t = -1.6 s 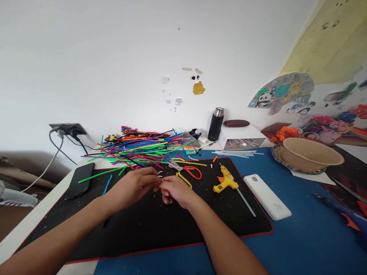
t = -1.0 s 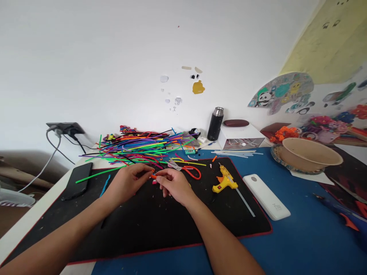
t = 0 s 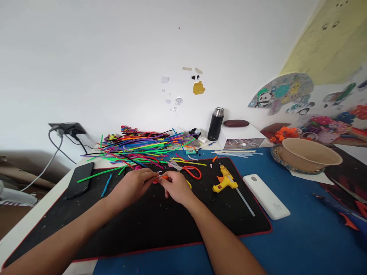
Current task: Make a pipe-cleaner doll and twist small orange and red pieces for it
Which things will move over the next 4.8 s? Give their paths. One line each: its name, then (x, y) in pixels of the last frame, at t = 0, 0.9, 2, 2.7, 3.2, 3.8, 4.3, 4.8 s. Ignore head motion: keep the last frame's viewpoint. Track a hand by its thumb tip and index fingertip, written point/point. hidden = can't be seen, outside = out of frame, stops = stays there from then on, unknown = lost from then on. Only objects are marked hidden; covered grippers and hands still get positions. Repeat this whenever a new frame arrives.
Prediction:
left hand: (156, 178)/(160, 180) (153, 179)/(162, 177) (156, 178)/(157, 179) (152, 177)/(155, 179) (149, 175)/(155, 178) (150, 175)/(157, 180) (153, 179)/(159, 185) (153, 170)/(155, 172)

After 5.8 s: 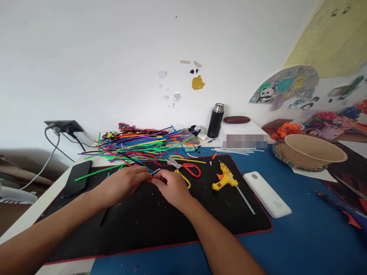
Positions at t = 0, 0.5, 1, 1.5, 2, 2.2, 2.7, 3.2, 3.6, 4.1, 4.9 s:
small orange pipe-cleaner piece: (150, 179) (148, 186) (148, 187) (159, 167) (166, 164) (164, 168) (163, 169) (163, 169) (164, 168) (163, 169) (160, 173)
left hand: (139, 179)/(153, 182) (148, 181)/(148, 185) (151, 184)/(154, 183) (161, 168)/(159, 168) (166, 166)/(166, 166) (164, 170)/(166, 168) (163, 170)/(166, 171) (162, 171)/(163, 173) (164, 167)/(163, 170) stops
right hand: (151, 180)/(150, 182) (149, 184)/(150, 188) (147, 183)/(153, 186) (159, 167)/(160, 171) (167, 164)/(168, 169) (166, 165)/(167, 170) (164, 166)/(167, 172) (164, 167)/(166, 172) (163, 166)/(166, 171) (163, 166)/(165, 172) (163, 170)/(163, 175)

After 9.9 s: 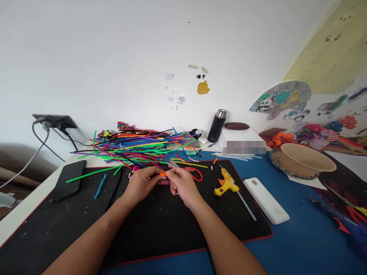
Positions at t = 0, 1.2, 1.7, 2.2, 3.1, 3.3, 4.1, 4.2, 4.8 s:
left hand: (165, 174)/(165, 177) (166, 172)/(166, 172) (167, 175)/(167, 173) (167, 175)/(167, 169) (165, 172)/(164, 170) (166, 174)/(165, 172) (167, 174)/(166, 171) (166, 172)/(165, 169) (164, 171)/(163, 170)
right hand: (166, 172)/(167, 177) (166, 170)/(168, 176) (167, 169)/(169, 176) (167, 169)/(169, 175) (169, 167)/(170, 174) (169, 168)/(169, 174) (169, 167)/(170, 174) (170, 166)/(170, 172) (165, 174)/(164, 170)

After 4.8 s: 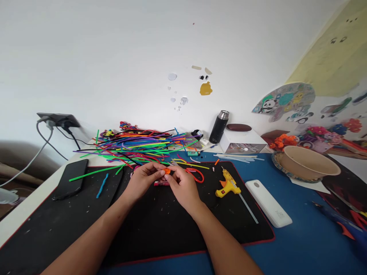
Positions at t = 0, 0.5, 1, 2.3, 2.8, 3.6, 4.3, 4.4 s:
right hand: (167, 175)/(166, 171) (168, 174)/(165, 171) (168, 175)/(165, 171) (171, 170)/(170, 175) stops

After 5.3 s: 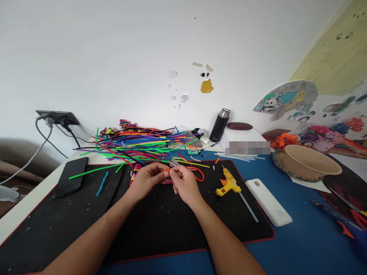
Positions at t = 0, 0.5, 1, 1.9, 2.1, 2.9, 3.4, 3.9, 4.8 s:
small orange pipe-cleaner piece: (167, 173) (166, 174) (165, 175) (168, 171) (166, 170) (165, 170) (166, 170) (165, 169) (156, 182)
left hand: (170, 173)/(169, 171) (169, 175)/(173, 173) (165, 175)/(170, 174) (168, 170)/(167, 171) (168, 169)/(166, 169) (168, 171)/(166, 171) (165, 166)/(167, 166) (166, 168)/(165, 170) (144, 152)/(146, 157)
right hand: (169, 170)/(170, 175) (169, 171)/(171, 176) (169, 172)/(169, 177) (172, 167)/(169, 172) (169, 170)/(168, 169) (170, 170)/(168, 172) (170, 169)/(170, 175) (170, 167)/(168, 172) (162, 181)/(162, 186)

